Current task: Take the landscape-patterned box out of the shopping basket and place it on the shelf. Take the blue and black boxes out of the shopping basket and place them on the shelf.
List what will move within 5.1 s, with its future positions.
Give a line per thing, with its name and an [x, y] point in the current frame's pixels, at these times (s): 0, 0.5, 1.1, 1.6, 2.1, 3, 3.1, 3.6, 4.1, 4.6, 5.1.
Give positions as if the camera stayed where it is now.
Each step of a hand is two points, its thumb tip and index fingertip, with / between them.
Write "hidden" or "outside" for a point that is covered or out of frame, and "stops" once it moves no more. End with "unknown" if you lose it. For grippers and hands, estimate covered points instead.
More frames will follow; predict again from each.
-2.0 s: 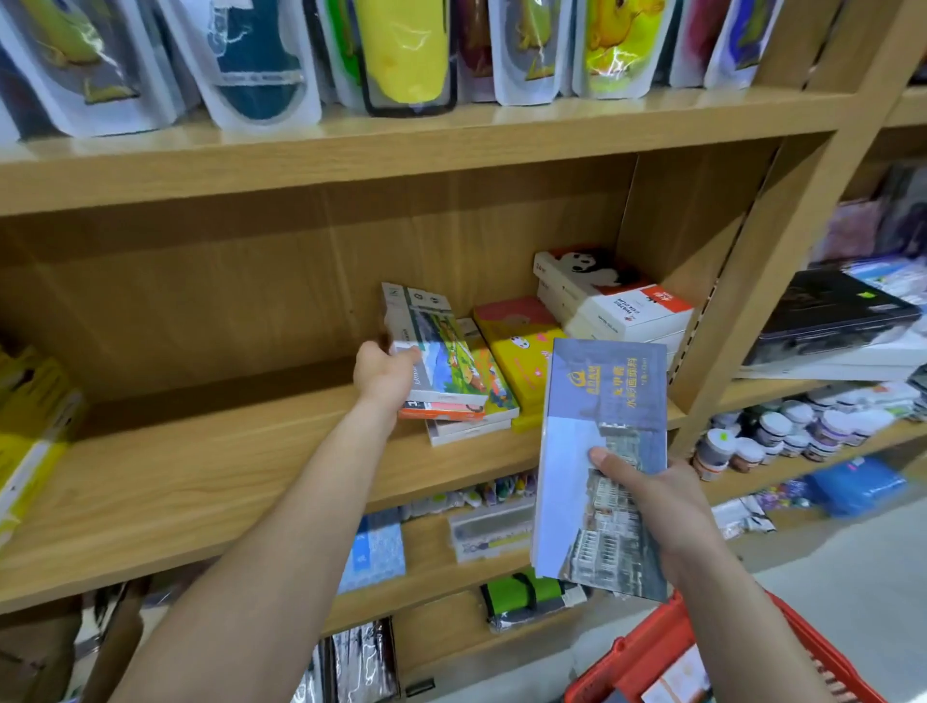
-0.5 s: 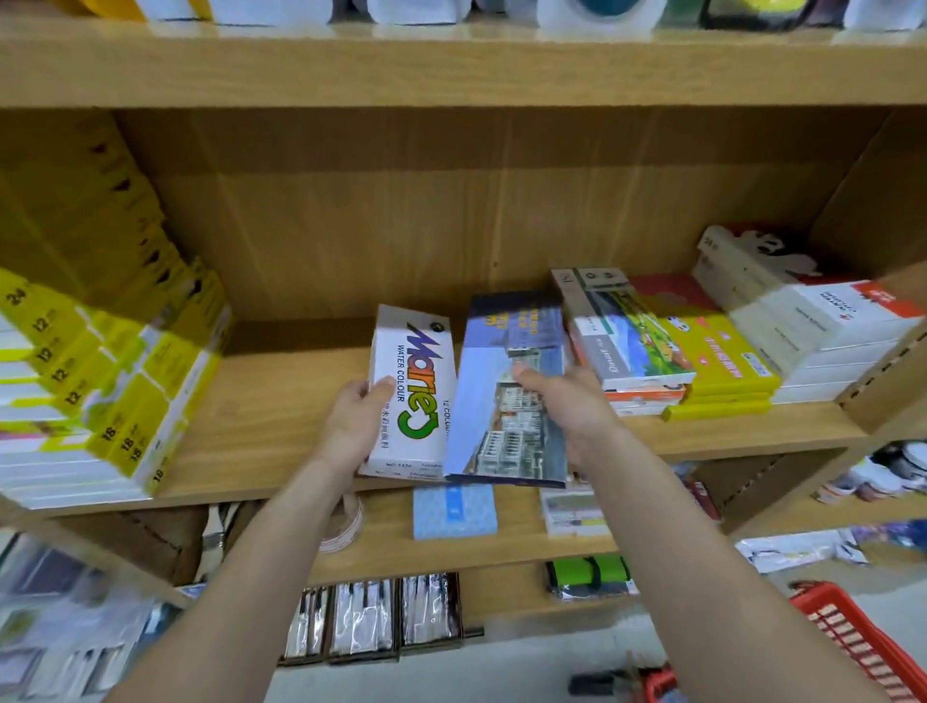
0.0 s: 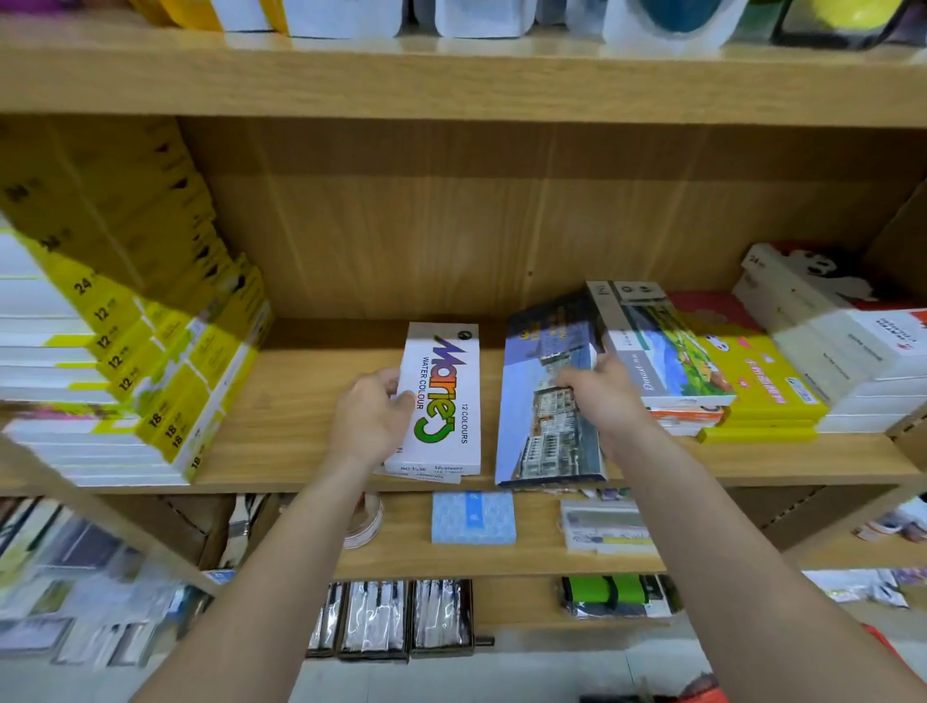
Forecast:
white Marie's watercolour boxes: [439, 399] [484, 383] [455, 387] [414, 382] [410, 382] [432, 367] [464, 353] [505, 359] [508, 352] [494, 360] [494, 360]
blue and black building-picture box: [550, 391] [637, 414] [547, 384] [504, 377] [504, 377] [511, 382] [526, 385] [510, 437] [504, 433] [481, 428] [481, 428]
left hand: [411, 388]/[413, 380] [490, 386]/[465, 374] [450, 391]/[425, 376] [409, 406]/[395, 380] [403, 403]/[392, 387] [431, 398]/[424, 368] [463, 381]/[457, 355] [505, 371]/[494, 356] [498, 432]/[473, 371] [663, 679]/[671, 658] outside/[746, 659]
right hand: [553, 374]/[578, 360] [646, 402]/[663, 386] [568, 360]/[582, 339] [449, 409]/[456, 387] [445, 426]/[452, 391] [533, 419]/[538, 393] [536, 420]/[545, 395] [524, 422]/[552, 372] [533, 418]/[563, 374] outside outside

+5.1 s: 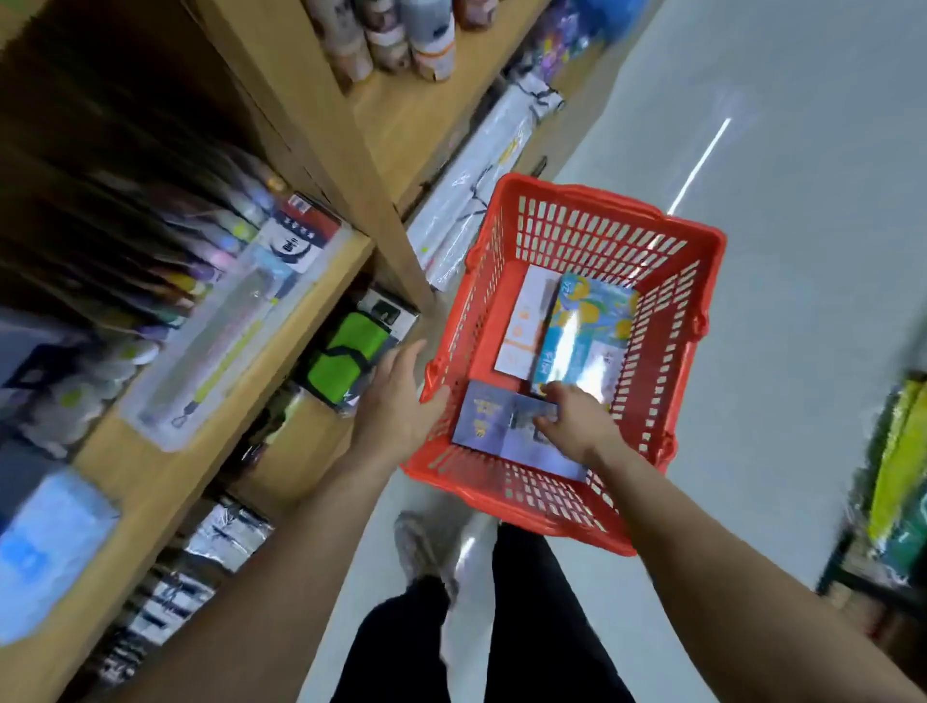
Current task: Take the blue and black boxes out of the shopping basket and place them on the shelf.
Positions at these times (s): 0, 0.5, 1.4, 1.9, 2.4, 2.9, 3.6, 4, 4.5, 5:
blue and black building-picture boxes (pair): [519, 431] [529, 428] [571, 395] [684, 447] [657, 455] [651, 450] [449, 405] hidden hidden outside
teal tulip-patterned HiHi HaHa box: [585, 338] [585, 338] [585, 338] [588, 339] [586, 340] [576, 333] outside hidden hidden hidden
left hand: [447, 387]/[423, 345] [440, 372]/[440, 339] [447, 357]/[439, 329] [544, 364]/[524, 329] [560, 360]/[540, 335] [558, 347]/[546, 322] [1, 630]/outside unknown
right hand: [536, 416]/[542, 393] [477, 420]/[490, 385] [569, 366]/[594, 355] [713, 399]/[726, 408] [683, 414]/[697, 419] [682, 408]/[692, 418] [401, 299]/[412, 231] unknown

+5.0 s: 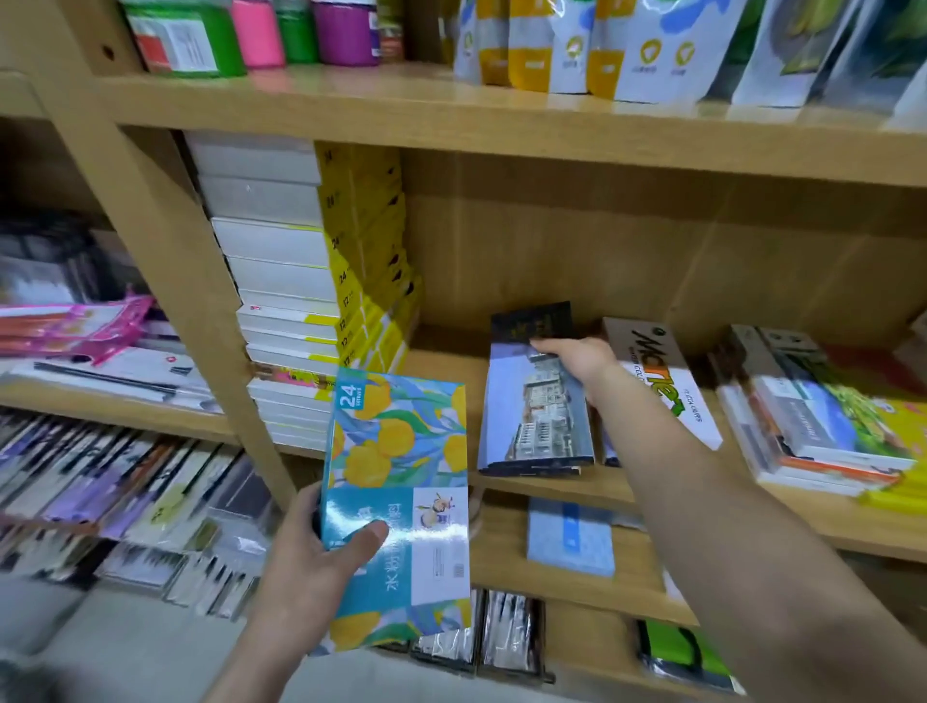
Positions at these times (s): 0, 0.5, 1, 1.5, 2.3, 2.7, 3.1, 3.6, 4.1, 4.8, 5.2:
white Marie's watercolour boxes: [663, 377] [663, 377] [663, 377] [663, 377] [663, 377] [663, 377] [663, 377] [712, 392] [704, 384] [672, 375] [718, 358]
blue and black building-picture box: [610, 452] [610, 452] [610, 452] [610, 452] [610, 452] [610, 452] [610, 452] [682, 474] [683, 470] [660, 465] [688, 456]
blue and black building-picture boxes (pair): [533, 388] [534, 400] [530, 398] [578, 400] [603, 408] [580, 393] stops
teal tulip-patterned HiHi HaHa box: [398, 507] [428, 494] [404, 472] [440, 473] [498, 399] [477, 391] stops
left hand: [380, 526]/[357, 493] [409, 511]/[383, 481] [391, 494]/[364, 468] [427, 494]/[396, 468] [480, 392]/[455, 374] [677, 426]/[663, 398] [669, 484]/[672, 399] [663, 470]/[646, 409] [663, 462]/[642, 401] [641, 455]/[624, 394] [554, 407]/[546, 382]
right hand: [527, 343]/[544, 359] [579, 381]/[569, 375] [460, 421]/[453, 419] [518, 433]/[526, 440] [557, 425]/[549, 421] [820, 435]/[809, 436] [757, 495]/[766, 467] [754, 431]/[732, 485] [732, 409]/[722, 437] [683, 395]/[686, 411] [732, 385]/[748, 398]

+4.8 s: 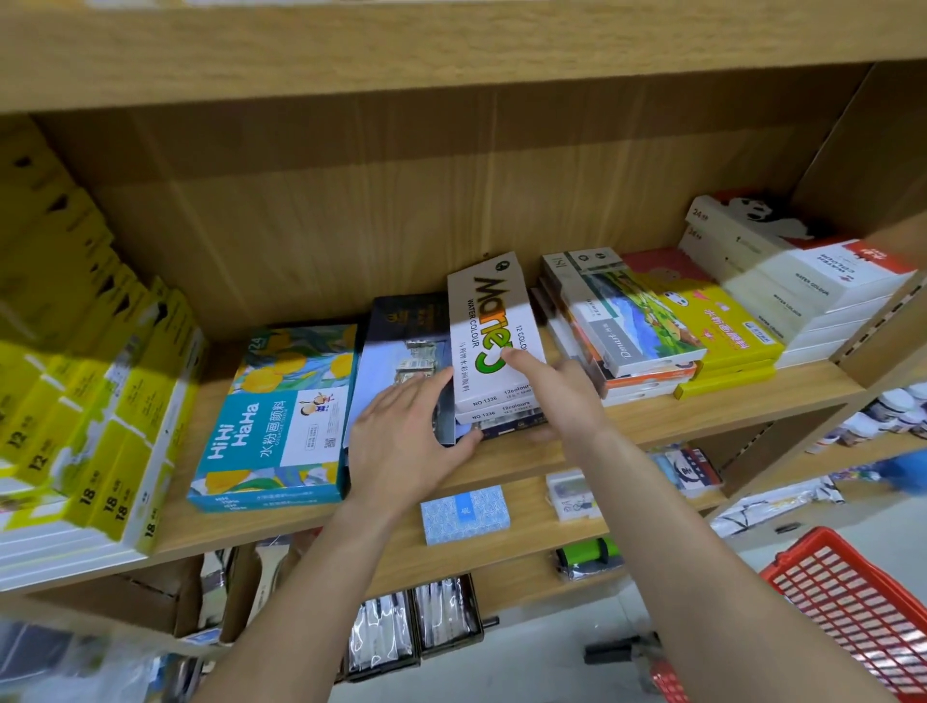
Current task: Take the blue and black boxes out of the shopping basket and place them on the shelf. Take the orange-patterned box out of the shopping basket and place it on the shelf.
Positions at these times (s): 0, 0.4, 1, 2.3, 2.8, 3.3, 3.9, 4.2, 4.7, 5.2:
white Marie's watercolour boxes: [492, 330] [526, 303] [408, 326] [526, 317] [531, 308] [544, 307] stops
blue and black building-picture box: [507, 425] [525, 414] [410, 430] [541, 413] [551, 402] [560, 399] [560, 399] [570, 402] stops
blue and black building-picture boxes (pair): [403, 367] [403, 367] [403, 367] [531, 432] [542, 422] [553, 417] [559, 416] [568, 422] stops
left hand: [479, 429]/[449, 368] [377, 408]/[365, 379] [355, 454]/[337, 404] [512, 408]/[489, 379] [521, 419]/[486, 351] [531, 418]/[488, 349] [528, 426]/[488, 356] [520, 431]/[489, 371] [725, 625]/[705, 571] [796, 636]/[771, 582]
right hand: [502, 354]/[512, 366] [540, 332]/[560, 339] [418, 346]/[428, 374] [574, 350]/[554, 382] [578, 426]/[577, 382] [574, 412]/[601, 395] [597, 404]/[601, 396] [607, 405]/[618, 395] [879, 660]/[889, 632] outside

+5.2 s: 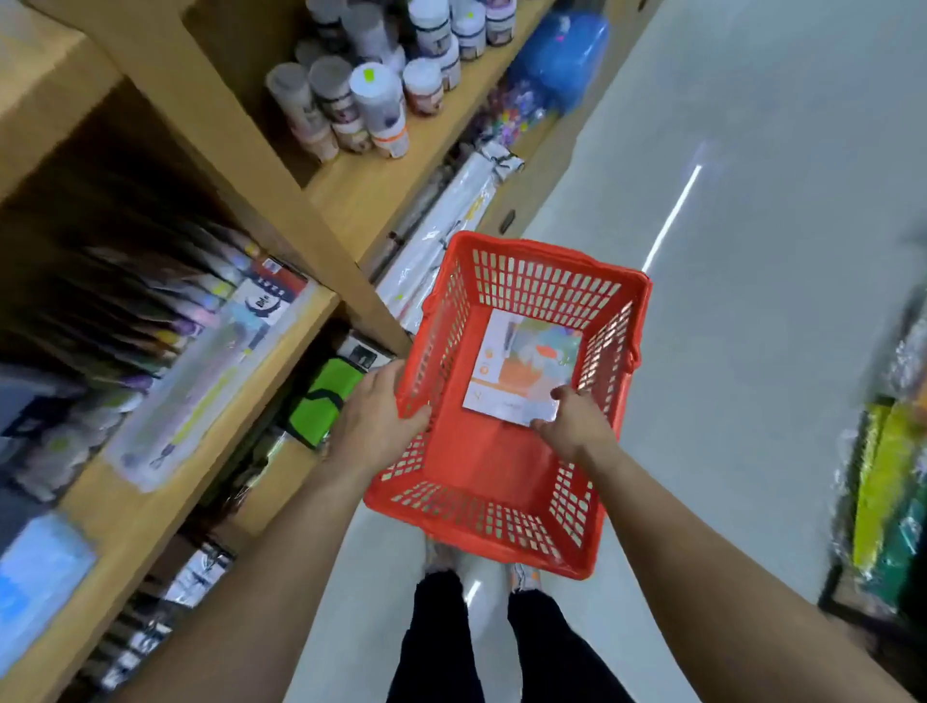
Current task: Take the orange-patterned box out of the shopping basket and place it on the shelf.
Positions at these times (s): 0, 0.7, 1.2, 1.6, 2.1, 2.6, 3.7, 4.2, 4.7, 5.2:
white box with orange abstract pattern: [523, 368] [501, 383] [494, 372] [529, 369] outside hidden hidden hidden hidden hidden
left hand: [431, 405]/[401, 360] [419, 364]/[415, 331] [420, 363]/[413, 329] [445, 402]/[427, 369] unknown
right hand: [533, 424]/[554, 400] [484, 421]/[553, 398] [500, 382]/[521, 379] [562, 373]/[579, 333] outside unknown

